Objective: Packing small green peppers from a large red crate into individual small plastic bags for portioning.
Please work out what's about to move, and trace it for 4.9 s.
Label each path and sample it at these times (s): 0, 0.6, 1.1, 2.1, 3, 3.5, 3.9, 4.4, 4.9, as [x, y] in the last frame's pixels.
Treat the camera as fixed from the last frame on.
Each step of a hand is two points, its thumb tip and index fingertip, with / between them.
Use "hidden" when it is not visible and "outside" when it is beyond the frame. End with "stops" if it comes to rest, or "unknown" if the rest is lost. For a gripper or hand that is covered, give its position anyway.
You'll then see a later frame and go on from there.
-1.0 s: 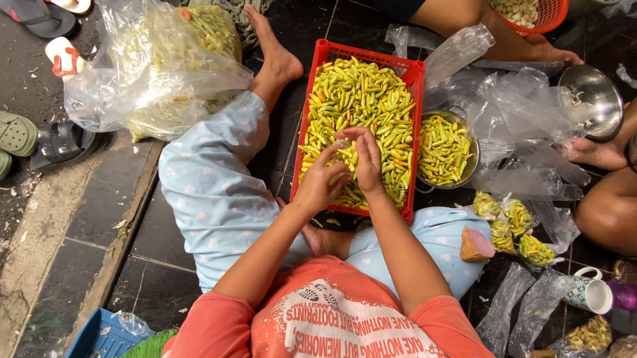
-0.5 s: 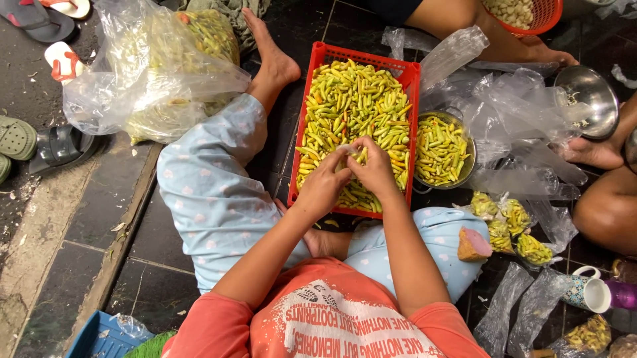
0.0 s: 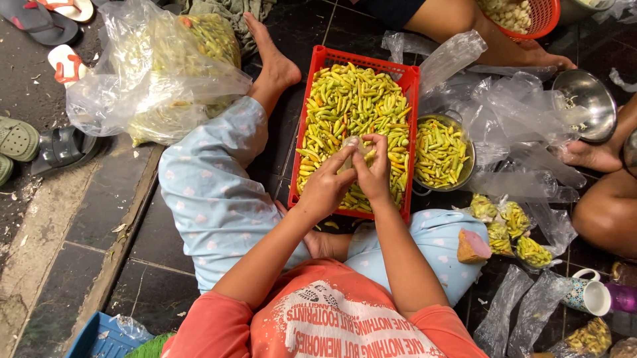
small clear plastic bag: [355, 146] [344, 158] [342, 162] [351, 165] [358, 158] [361, 151] [361, 151] [355, 149] [358, 154]
handful of small green peppers: hidden hidden hidden hidden hidden [387, 150] [388, 149] [381, 132] [373, 139]
left hand: [357, 176]/[358, 176] [347, 186]/[349, 184] [343, 185]/[346, 182] [351, 184]/[350, 179] [351, 178]/[350, 171] [352, 167]/[349, 162] [354, 166]/[350, 162] [362, 168]/[362, 168] [361, 171]/[362, 170]
right hand: [352, 150]/[364, 139] [353, 148]/[350, 150] [348, 161]/[355, 161] [360, 164]/[363, 163] [354, 160]/[366, 140] [389, 133]/[384, 134] [394, 134]/[388, 132] [397, 105]/[386, 107] [400, 106]/[390, 113]

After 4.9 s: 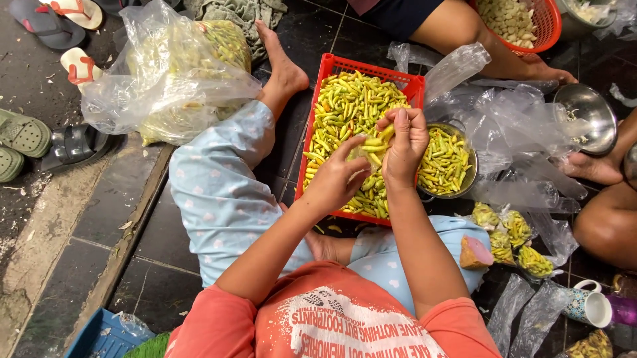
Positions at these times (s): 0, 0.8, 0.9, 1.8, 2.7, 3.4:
small clear plastic bag: [363, 156] [370, 153] [377, 148] [381, 135] [389, 137] [388, 130]
handful of small green peppers: hidden hidden hidden [367, 169] [453, 132] hidden
left hand: [366, 173]/[367, 172] [363, 170]/[363, 170] [363, 161]/[364, 163] [365, 145]/[366, 148] [373, 150]/[386, 141] [378, 148]/[378, 148]
right hand: [405, 110]/[395, 117] [378, 143]/[383, 140] [400, 133]/[405, 131] [359, 167]/[363, 160] [474, 107]/[462, 108] [433, 78]/[414, 87]

